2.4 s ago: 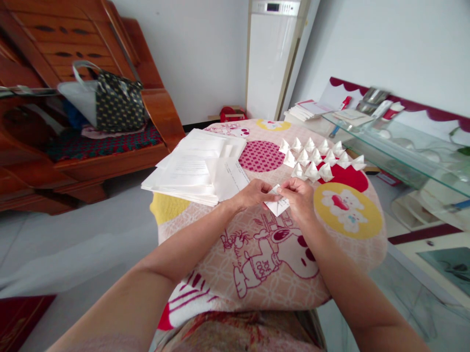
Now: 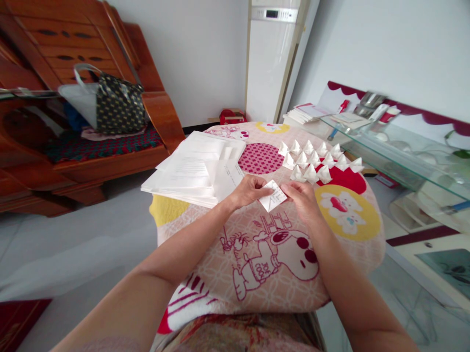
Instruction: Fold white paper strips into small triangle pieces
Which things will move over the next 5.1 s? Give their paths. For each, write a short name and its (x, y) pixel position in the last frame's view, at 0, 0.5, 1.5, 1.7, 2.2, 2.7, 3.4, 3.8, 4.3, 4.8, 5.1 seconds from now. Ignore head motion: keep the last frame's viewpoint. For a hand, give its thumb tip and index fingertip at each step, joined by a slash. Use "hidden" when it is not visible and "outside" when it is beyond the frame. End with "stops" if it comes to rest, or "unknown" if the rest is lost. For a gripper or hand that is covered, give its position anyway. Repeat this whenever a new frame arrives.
white paper piece with printed text: (272, 196) (280, 200) (275, 192) (271, 195) (270, 193) (277, 192) (280, 200) (280, 201) (282, 204) (278, 209) (275, 210)
left hand: (276, 192)/(264, 197) (278, 193)/(272, 196) (276, 189)/(273, 192) (275, 191)/(267, 195) (272, 187)/(264, 194) (272, 194)/(280, 193) (273, 201)/(281, 203) (274, 202)/(281, 198) (276, 206)/(279, 210) (269, 212)/(274, 216) (269, 212)/(274, 215)
right hand: (281, 187)/(282, 193) (281, 189)/(284, 194) (281, 186)/(285, 193) (279, 189)/(281, 194) (277, 191)/(280, 197) (284, 187)/(286, 186) (284, 194)/(282, 188) (283, 195)/(280, 189) (281, 198)/(278, 192) (279, 201)/(275, 198) (282, 210)/(278, 211)

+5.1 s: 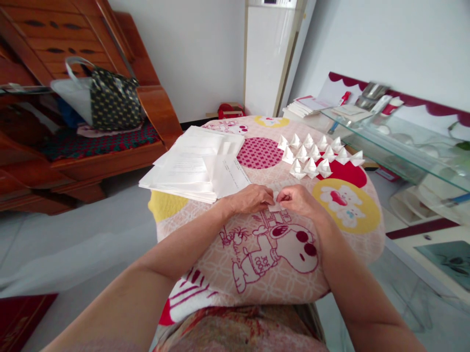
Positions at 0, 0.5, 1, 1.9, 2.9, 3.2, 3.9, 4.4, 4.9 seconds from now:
white paper piece with printed text: (275, 204) (274, 200) (276, 199) (276, 198) (276, 199) (279, 198) (282, 191) (281, 191) (277, 188)
left hand: (268, 207)/(273, 210) (266, 199)/(271, 202) (271, 194)/(268, 198) (269, 194)/(266, 194) (269, 195)/(268, 197) (273, 194)/(271, 197) (274, 187)/(270, 192) (272, 188)/(268, 192) (277, 191)/(272, 194)
right hand: (281, 204)/(278, 206) (280, 206)/(280, 209) (280, 200)/(282, 203) (281, 197)/(280, 201) (280, 197)/(278, 198) (278, 196)/(285, 203) (282, 189)/(287, 197) (280, 188)/(287, 197) (278, 188)/(284, 196)

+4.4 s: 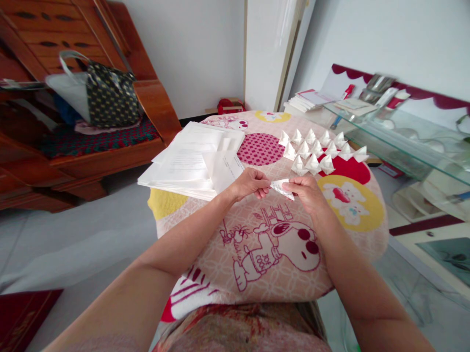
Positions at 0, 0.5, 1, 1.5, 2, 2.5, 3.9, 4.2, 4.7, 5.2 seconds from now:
white paper piece with printed text: (282, 188) (278, 185) (278, 185) (276, 186) (272, 181) (272, 180) (277, 174) (272, 176) (271, 179) (270, 181)
left hand: (273, 185)/(269, 189) (278, 188)/(273, 191) (283, 188)/(275, 190) (280, 193)/(275, 195) (274, 186)/(271, 189) (273, 184)/(268, 187) (270, 169)/(272, 174) (266, 167)/(268, 173) (267, 170)/(269, 173) (269, 170)/(272, 171)
right hand: (282, 185)/(288, 194) (279, 185)/(286, 193) (278, 182)/(285, 193) (275, 185)/(283, 194) (274, 189)/(279, 197) (280, 190)/(285, 197) (284, 179)/(286, 187) (279, 182)/(279, 187) (276, 188)/(277, 190) (274, 191)/(276, 192)

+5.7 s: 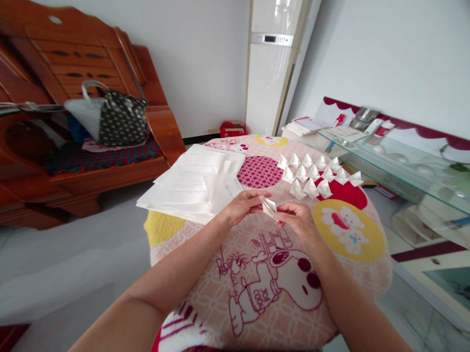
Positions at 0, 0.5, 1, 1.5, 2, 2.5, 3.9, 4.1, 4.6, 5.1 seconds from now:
white paper piece with printed text: (269, 207) (270, 207) (268, 209) (268, 209) (267, 215) (271, 218) (272, 204) (272, 207) (268, 212) (268, 209)
left hand: (269, 198)/(271, 196) (269, 198)/(272, 196) (269, 197)/(272, 195) (268, 199)/(271, 193) (268, 202)/(274, 195) (271, 205)/(280, 198) (275, 201)/(270, 208) (276, 203)/(271, 209) (274, 203)/(265, 213) (272, 199)/(263, 211)
right hand: (274, 213)/(274, 213) (273, 213)/(275, 213) (270, 216)/(271, 214) (270, 217)/(271, 214) (271, 215)/(269, 219) (273, 215)/(275, 219) (278, 204)/(277, 207) (274, 207)/(273, 212) (273, 211)/(272, 218) (271, 214)/(275, 223)

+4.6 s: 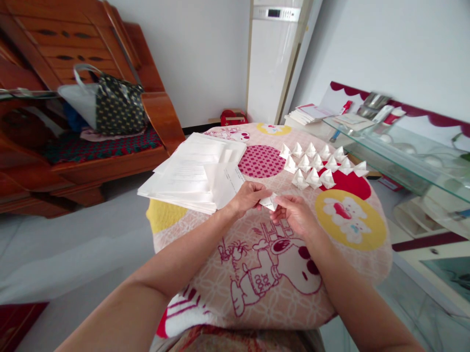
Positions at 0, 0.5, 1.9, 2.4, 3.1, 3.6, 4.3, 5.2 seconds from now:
white paper piece with printed text: (269, 201) (270, 198) (273, 195) (271, 202) (269, 214) stops
left hand: (275, 192)/(266, 202) (273, 188)/(265, 200) (280, 196)/(267, 204) (274, 201)/(263, 210) (260, 213)/(264, 214) (261, 214)/(263, 217) (261, 208)/(255, 213) (261, 210)/(255, 214)
right hand: (274, 200)/(273, 208) (272, 203)/(276, 212) (275, 200)/(280, 209) (274, 204)/(278, 211) (277, 216)/(274, 220) (273, 217)/(274, 226) (276, 211)/(277, 216) (273, 212)/(278, 216)

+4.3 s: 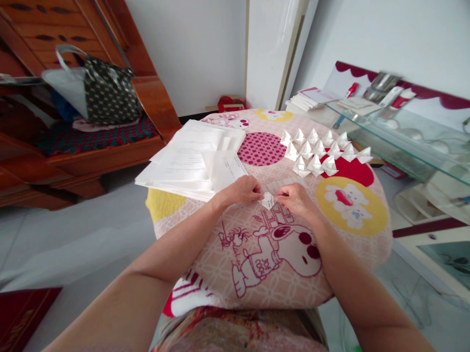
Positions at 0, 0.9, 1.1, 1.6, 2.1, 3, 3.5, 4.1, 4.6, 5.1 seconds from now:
white paper piece with printed text: (268, 200) (268, 201) (268, 201) (268, 201) (275, 187) (276, 188) (276, 198) (279, 194) (279, 195) (282, 191)
left hand: (261, 196)/(255, 201) (261, 198)/(255, 202) (261, 197)/(255, 201) (265, 197)/(261, 198) (274, 183)/(265, 184) (278, 186)/(266, 185) (281, 192)/(269, 194) (272, 200)/(269, 202) (271, 203)/(266, 203) (276, 194)/(272, 196)
right hand: (276, 198)/(277, 203) (273, 199)/(278, 204) (275, 198)/(278, 203) (277, 200)/(277, 203) (281, 187)/(280, 190) (283, 187)/(282, 192) (277, 190)/(279, 198) (279, 189)/(282, 198) (280, 190)/(283, 199) (282, 186)/(284, 192)

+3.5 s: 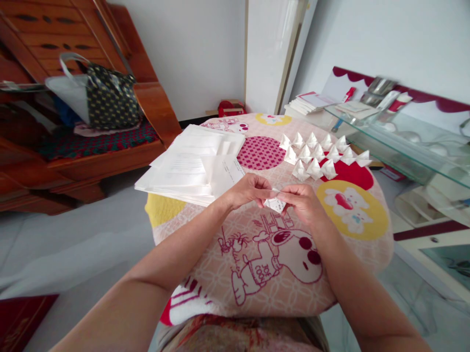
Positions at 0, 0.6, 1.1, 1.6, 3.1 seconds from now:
left hand: (281, 197)/(268, 198) (272, 205)/(269, 207) (270, 208)/(266, 208) (276, 199)/(272, 201) (286, 196)/(268, 203)

